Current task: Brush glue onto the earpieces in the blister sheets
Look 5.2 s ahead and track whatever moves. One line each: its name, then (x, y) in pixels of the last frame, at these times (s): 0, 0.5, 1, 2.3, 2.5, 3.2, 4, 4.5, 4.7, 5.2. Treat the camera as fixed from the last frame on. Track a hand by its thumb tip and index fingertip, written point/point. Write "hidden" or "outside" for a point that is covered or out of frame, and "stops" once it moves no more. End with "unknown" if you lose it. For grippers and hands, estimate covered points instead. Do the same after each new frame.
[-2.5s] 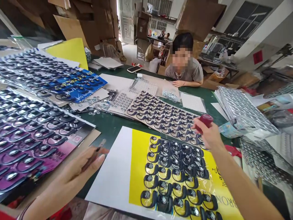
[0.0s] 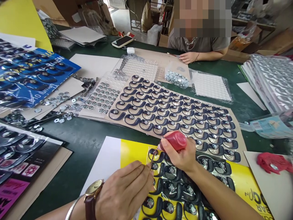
red glue squeeze bottle: (174, 142) (175, 141) (176, 142) (171, 138) (172, 138) (220, 128) (182, 161) (183, 159) (186, 158) (184, 156)
metal tweezers: (151, 165) (151, 164) (151, 164) (149, 183) (149, 182) (149, 183) (157, 179) stops
left hand: (146, 193)/(155, 178) (144, 191)/(154, 177) (143, 191)/(153, 177) (145, 214)/(152, 196) (147, 213)/(154, 194) outside/(160, 202) outside/(162, 207) outside/(162, 206) stops
right hand: (163, 142)/(164, 140) (165, 141)/(166, 143) (165, 142)/(166, 146) (163, 138)/(163, 139) (165, 138)/(164, 138) (219, 123)/(207, 126) (169, 166)/(170, 157) (171, 163)/(171, 156) (173, 160)/(175, 154) (172, 157)/(173, 154)

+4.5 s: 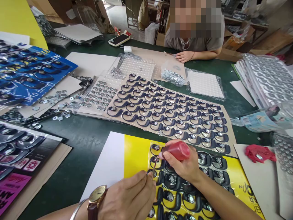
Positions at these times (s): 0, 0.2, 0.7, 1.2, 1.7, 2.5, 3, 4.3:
red glue squeeze bottle: (176, 151) (179, 150) (178, 148) (180, 150) (176, 155) (247, 132) (179, 169) (176, 164)
metal tweezers: (153, 169) (153, 169) (154, 168) (153, 168) (148, 166) (147, 179) (146, 198) (150, 193)
left hand: (149, 206)/(157, 192) (150, 205)/(157, 191) (149, 204)/(156, 191) (146, 205)/(156, 186) (140, 175)/(151, 175) (143, 189)/(154, 187) outside/(151, 211) outside/(153, 215)
right hand: (165, 155)/(166, 149) (168, 152)/(169, 146) (167, 150)/(168, 147) (169, 150)/(170, 153) (163, 159)/(165, 152) (255, 129)/(231, 126) (167, 174)/(168, 164) (165, 167)/(166, 162)

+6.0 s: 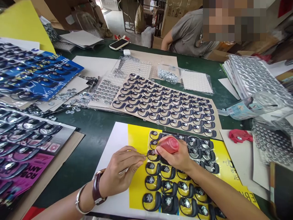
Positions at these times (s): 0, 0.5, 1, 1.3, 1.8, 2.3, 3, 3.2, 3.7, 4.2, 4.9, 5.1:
red glue squeeze bottle: (168, 145) (174, 154) (168, 158) (169, 157) (172, 156) (173, 156) (170, 161) (170, 161) (176, 167) (169, 178) (175, 173) (175, 172)
metal tweezers: (140, 161) (144, 181) (146, 179) (147, 178) (147, 180) (146, 181) (139, 176) (134, 180) (140, 209) (146, 202) (146, 199) (146, 199)
left hand: (139, 163)/(146, 161) (139, 198)/(146, 188) (143, 210)/(149, 198) (142, 210)/(149, 197) (142, 209)/(148, 196) (139, 208)/(148, 194) (136, 182)/(146, 182) (139, 178)/(146, 178) outside/(148, 213) outside/(149, 219) outside/(149, 216) outside/(149, 216)
right hand: (157, 149)/(159, 148) (165, 156)/(166, 151) (158, 160)/(159, 155) (159, 159)/(160, 157) (162, 158)/(163, 154) (163, 157)/(163, 155) (159, 163)/(160, 162) (159, 166)/(161, 160) (165, 172)/(166, 164) (158, 181)/(157, 182) (163, 174)/(164, 169) (163, 173)/(165, 168)

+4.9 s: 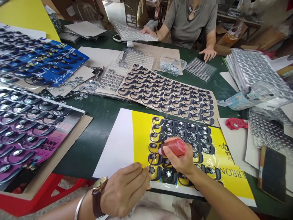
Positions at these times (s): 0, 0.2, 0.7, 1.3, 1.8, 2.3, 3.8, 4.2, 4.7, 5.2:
red glue squeeze bottle: (174, 147) (174, 147) (174, 147) (171, 151) (204, 138) (173, 165) (174, 163) (175, 164) (171, 167) (206, 161)
metal tweezers: (149, 168) (149, 167) (147, 170) (141, 168) (137, 174) (143, 191) (145, 191) (140, 198) (135, 191) (137, 193)
left hand: (146, 188)/(151, 180) (146, 187)/(151, 180) (146, 185)/(151, 178) (139, 172)/(150, 170) (140, 174)/(150, 173) (142, 209)/(149, 197) (144, 210)/(151, 196) (141, 211)/(149, 196) (138, 195)/(148, 193) (139, 197)/(149, 193)
right hand: (163, 149)/(165, 145) (164, 148)/(165, 144) (164, 148)/(165, 147) (161, 153)/(162, 152) (209, 139)/(195, 133) (162, 165)/(163, 159) (164, 164)/(165, 162) (165, 164)/(166, 161) (161, 169)/(162, 169) (207, 163)/(197, 155)

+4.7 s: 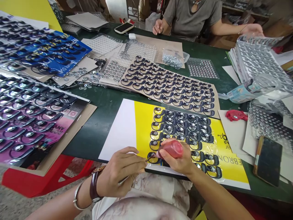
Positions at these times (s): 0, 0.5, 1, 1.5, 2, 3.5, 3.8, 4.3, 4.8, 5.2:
red glue squeeze bottle: (171, 149) (204, 142) (193, 155) (190, 154) (191, 153) (193, 152) (193, 155) (212, 151) (198, 136) (189, 140)
metal tweezers: (137, 167) (139, 169) (167, 168) (166, 168) (166, 169) (159, 173) (155, 162) (155, 160) (157, 168) (165, 156)
left hand: (140, 171)/(149, 169) (141, 173)/(150, 170) (167, 184)/(170, 175) (166, 185)/(170, 176) (167, 183)/(170, 175) (160, 174)/(171, 171) (159, 161)/(167, 163) (160, 161)/(168, 163) (160, 168)/(170, 163) (164, 166)/(169, 161)
right hand: (162, 150)/(162, 151) (205, 143)/(195, 138) (184, 154)/(183, 152) (181, 153)/(181, 152) (182, 151)/(182, 151) (183, 150)/(183, 149) (184, 154)/(186, 152) (206, 153)/(200, 146) (187, 135)/(187, 132) (180, 141)/(181, 137)

